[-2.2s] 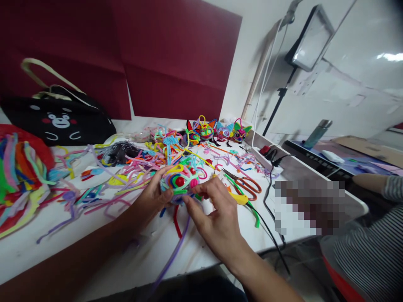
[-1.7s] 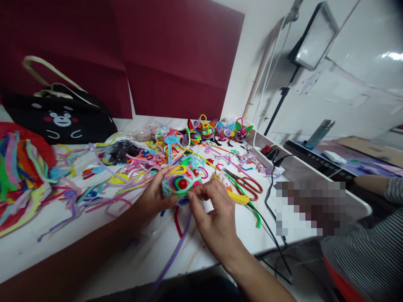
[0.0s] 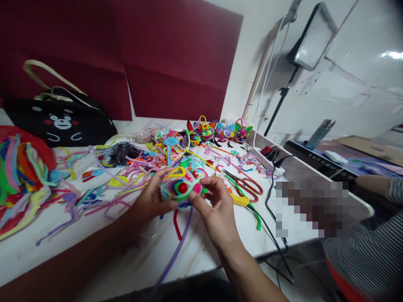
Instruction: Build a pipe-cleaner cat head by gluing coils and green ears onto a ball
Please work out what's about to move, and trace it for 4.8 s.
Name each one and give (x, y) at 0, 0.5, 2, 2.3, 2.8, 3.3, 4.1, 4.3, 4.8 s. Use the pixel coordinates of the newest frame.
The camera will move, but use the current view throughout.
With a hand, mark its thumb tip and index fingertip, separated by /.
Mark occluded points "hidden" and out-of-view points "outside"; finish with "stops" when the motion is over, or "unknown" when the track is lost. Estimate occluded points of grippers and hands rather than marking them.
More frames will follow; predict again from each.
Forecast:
multicolored pipe-cleaner cat head: (181, 186) (176, 173) (187, 168) (186, 168) (186, 168) (188, 167) stops
left hand: (179, 201)/(175, 170) (174, 184)/(167, 160) (180, 170)/(182, 157) (178, 171)/(181, 158) (178, 170)/(180, 157) (176, 168)/(176, 158) (176, 166)/(175, 157) (176, 167)/(175, 157) (176, 167)/(179, 157)
right hand: (191, 192)/(201, 183) (184, 177)/(195, 161) (196, 169)/(202, 160) (194, 170)/(202, 161) (194, 170)/(202, 161) (191, 172)/(203, 161) stops

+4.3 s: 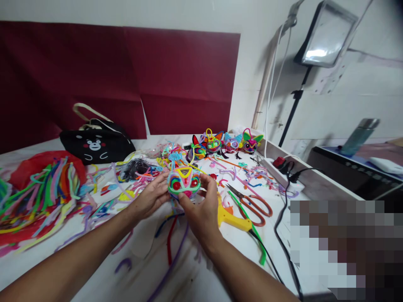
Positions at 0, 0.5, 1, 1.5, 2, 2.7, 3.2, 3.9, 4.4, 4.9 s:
left hand: (171, 184)/(174, 174) (171, 185)/(178, 173) (173, 185)/(180, 173) (172, 185)/(179, 174) (172, 184)/(179, 173) (172, 184)/(178, 173) (174, 187)/(177, 174) (179, 190)/(175, 174) (172, 181)/(174, 172) (171, 181)/(172, 169)
right hand: (181, 192)/(199, 177) (183, 192)/(199, 177) (184, 191)/(201, 178) (184, 191)/(202, 178) (184, 192)/(202, 178) (184, 191)/(201, 179) (184, 191)/(201, 180) (181, 192)/(199, 180) (191, 188)/(197, 179) (191, 189)/(195, 180)

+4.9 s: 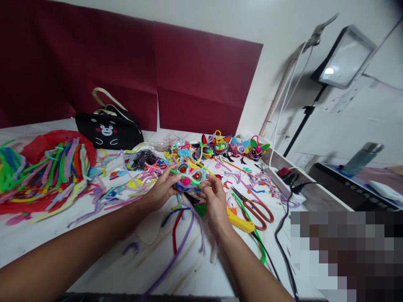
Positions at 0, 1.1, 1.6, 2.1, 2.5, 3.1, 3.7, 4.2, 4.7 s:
multicolored pipe-cleaner cat head: (189, 178) (189, 178) (189, 180) (189, 182) (190, 185) (188, 186) (191, 188) (194, 208) (197, 204)
yellow hot glue gun: (237, 221) (237, 221) (222, 210) (226, 207) (243, 182) (227, 194) (248, 189) (225, 199) (244, 186)
left hand: (183, 174)/(183, 164) (185, 178)/(182, 166) (189, 183)/(185, 169) (189, 184)/(186, 169) (191, 191)/(188, 171) (193, 199)/(190, 172) (193, 199)/(190, 172) (181, 206)/(199, 187) (194, 213)/(200, 188)
right hand: (203, 185)/(205, 177) (213, 180)/(215, 174) (237, 222)/(229, 210) (237, 216)/(230, 207) (241, 197)/(239, 198) (228, 214)/(229, 220) (255, 198)/(252, 190) (238, 201)/(232, 192) (240, 202)/(237, 199)

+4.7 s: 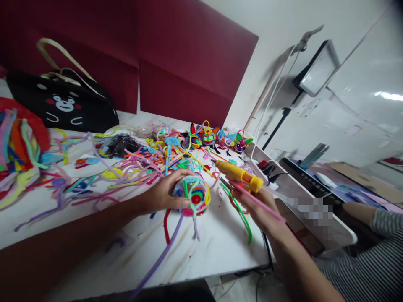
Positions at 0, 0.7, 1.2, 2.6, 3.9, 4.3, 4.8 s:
yellow hot glue gun: (239, 175) (226, 203) (223, 203) (224, 209) stops
right hand: (234, 191)/(230, 188) (230, 214)/(228, 220) (226, 213)/(230, 222) (228, 217)/(226, 219) (229, 219)/(229, 222) (229, 213)/(233, 220) (230, 217)/(235, 224)

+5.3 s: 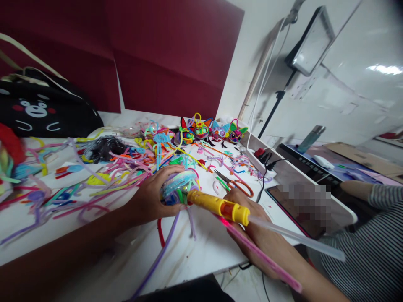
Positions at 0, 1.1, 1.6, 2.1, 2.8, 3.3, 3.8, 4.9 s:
multicolored pipe-cleaner cat head: (179, 187) (180, 187) (180, 187) (180, 188) (180, 188) (176, 177) (176, 176) (177, 181)
yellow hot glue gun: (219, 206) (219, 210) (217, 206) (217, 208) (223, 212) (245, 192) (221, 211) (240, 216)
left hand: (181, 202)/(183, 172) (180, 202)/(183, 172) (181, 202)/(183, 173) (182, 202)/(183, 173) (181, 203)/(183, 172) (181, 188)/(173, 162) (181, 185)/(171, 162) (181, 185)/(174, 163)
right hand: (223, 213)/(229, 220) (224, 217)/(228, 222) (222, 213)/(227, 219) (222, 215)/(225, 220) (227, 223)/(224, 225) (246, 217)/(251, 221) (230, 208)/(231, 203) (183, 190)/(194, 175)

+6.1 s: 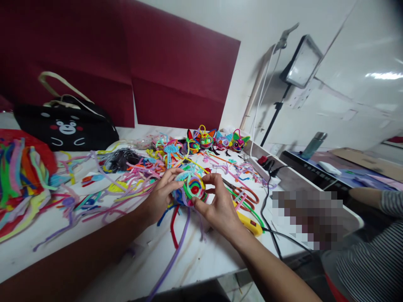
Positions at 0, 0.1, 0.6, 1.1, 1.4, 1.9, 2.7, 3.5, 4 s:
multicolored pipe-cleaner cat head: (190, 188) (190, 188) (186, 183) (180, 176) (181, 176) (184, 177) (187, 178) (185, 175) (185, 175)
left hand: (184, 182)/(183, 173) (184, 182)/(182, 172) (178, 178)/(176, 168) (171, 175)/(170, 163) (171, 174)/(173, 158) (170, 176)/(174, 160) stops
right hand: (195, 198)/(202, 182) (195, 198)/(202, 181) (191, 192)/(197, 174) (187, 186)/(193, 166) (187, 186)/(195, 165) (189, 188)/(195, 165) (192, 187)/(198, 166) (192, 184)/(202, 164) (192, 184)/(202, 164)

